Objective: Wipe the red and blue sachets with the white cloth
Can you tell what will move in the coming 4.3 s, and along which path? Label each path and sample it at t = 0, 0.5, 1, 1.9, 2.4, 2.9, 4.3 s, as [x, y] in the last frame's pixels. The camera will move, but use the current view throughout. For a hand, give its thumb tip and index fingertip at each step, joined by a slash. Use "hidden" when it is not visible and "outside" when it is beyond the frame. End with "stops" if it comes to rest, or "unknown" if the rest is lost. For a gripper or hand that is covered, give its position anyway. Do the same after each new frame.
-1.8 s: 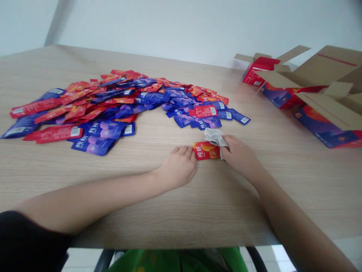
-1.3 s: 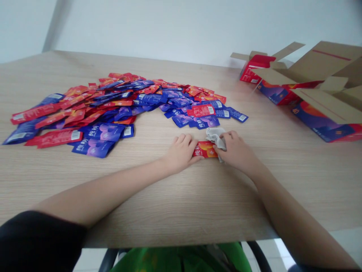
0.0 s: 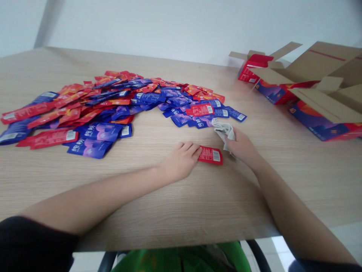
white cloth: [225, 134] [211, 143] [223, 133] [200, 148] [219, 134] [202, 143] [205, 144]
red sachet: [208, 154] [201, 153] [200, 150] [198, 150] stops
left hand: [196, 158]/[200, 153] [198, 164]/[196, 152] [200, 176]/[192, 155] [189, 170]/[188, 159] [191, 170]/[188, 156] [191, 169]/[188, 154] [189, 170]/[193, 158]
right hand: [225, 139]/[220, 130] [210, 142]/[207, 141] [220, 139]/[215, 124] [196, 161]/[190, 144] [220, 141]/[214, 124] [201, 153]/[199, 138] [206, 153]/[200, 133]

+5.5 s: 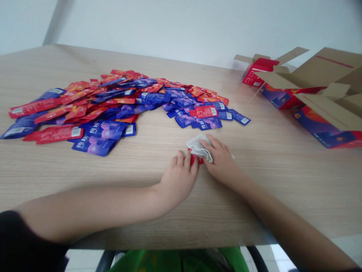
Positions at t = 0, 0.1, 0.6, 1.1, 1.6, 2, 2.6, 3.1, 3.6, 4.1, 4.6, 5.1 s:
white cloth: [201, 147] [211, 143] [209, 144] [218, 141] [202, 148] [202, 148] [196, 150] [203, 145] [208, 143] [206, 143] [201, 146] [196, 150]
red sachet: [197, 157] [200, 152] [198, 152] [200, 151] [196, 157] [197, 157] [205, 142] [196, 154] [198, 151] [197, 152] [196, 156] [207, 142]
left hand: [191, 171]/[195, 158] [191, 171]/[197, 158] [196, 176]/[195, 160] stops
right hand: [205, 156]/[201, 142] [210, 151]/[208, 138] [210, 152]/[208, 137] [214, 150]/[209, 133] [205, 157]/[200, 141] [206, 159]/[199, 141] [204, 160]/[195, 143] [208, 156]/[201, 139] [209, 153]/[205, 138] [208, 154]/[204, 137] [206, 156]/[200, 140] [201, 158]/[198, 141]

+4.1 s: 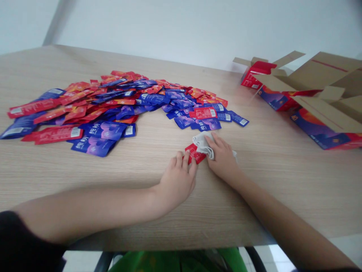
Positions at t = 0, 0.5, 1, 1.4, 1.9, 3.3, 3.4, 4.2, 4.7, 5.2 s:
white cloth: [205, 144] [200, 147] [196, 151] [198, 149] [194, 152] [196, 150] [204, 144] [194, 151] [200, 147] [211, 142]
red sachet: [196, 153] [196, 157] [206, 143] [192, 159] [206, 142] [204, 142] [196, 153] [206, 141] [195, 157] [199, 152]
right hand: [208, 155]/[203, 139] [205, 157]/[199, 141] [201, 159]/[198, 142] [202, 158]/[197, 142] [200, 161]/[193, 145] [201, 158]/[196, 142] [206, 153]/[203, 138] [199, 159]/[193, 143] [202, 156]/[198, 142] [215, 149]/[209, 135]

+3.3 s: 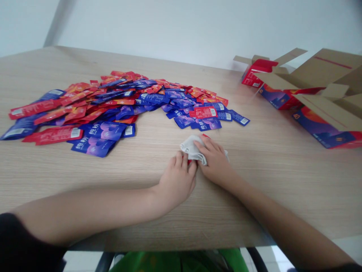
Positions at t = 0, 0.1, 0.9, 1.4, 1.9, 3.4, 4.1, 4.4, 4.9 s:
white cloth: [196, 150] [204, 144] [194, 151] [200, 147] [211, 142] [204, 144] [197, 149] stops
red sachet: [204, 141] [196, 153] [206, 141] [195, 157] [199, 152] [197, 155] [194, 160] stops
right hand: [201, 158]/[195, 142] [207, 152]/[203, 138] [199, 159]/[193, 143] [202, 156]/[198, 141] [215, 149]/[209, 135] [207, 155]/[201, 139] [203, 157]/[196, 142] stops

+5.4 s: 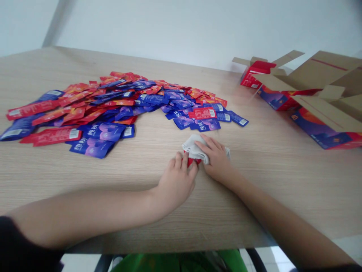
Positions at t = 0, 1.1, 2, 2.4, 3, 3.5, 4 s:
white cloth: [198, 149] [193, 152] [203, 144] [198, 147] [209, 141] [209, 141] [207, 131]
red sachet: [194, 159] [204, 142] [195, 155] [194, 158] [196, 152] [196, 152] [195, 135]
left hand: [192, 178]/[194, 162] [192, 177]/[194, 163] [193, 178]/[194, 162] [193, 178]/[194, 163] [193, 178]/[195, 162] [193, 178]/[194, 161] [190, 149]/[189, 137]
right hand: [205, 158]/[196, 143] [201, 160]/[191, 145] [208, 156]/[200, 140] [206, 157]/[198, 141] [212, 151]/[206, 136] [214, 148]/[209, 135] [211, 141]/[211, 126]

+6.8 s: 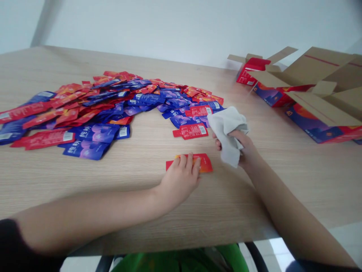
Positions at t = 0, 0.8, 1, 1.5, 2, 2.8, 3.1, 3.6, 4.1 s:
white cloth: [228, 133] [220, 141] [228, 143] stops
red sachet: [191, 163] [197, 163] [203, 162] [208, 174] [207, 169] [205, 164] [202, 157] [201, 159] [204, 150]
left hand: [198, 175]/[198, 160] [189, 166]/[195, 158] [198, 164]/[205, 158] [204, 178]/[217, 174] [197, 166]/[213, 162] [203, 153]/[199, 158] [197, 145]/[192, 154] [195, 145]/[187, 160] [188, 139]/[194, 157]
right hand: [221, 133]/[210, 133] [218, 152]/[222, 137] [224, 134]/[219, 134] [202, 155]/[197, 160] [201, 153]/[197, 154] unknown

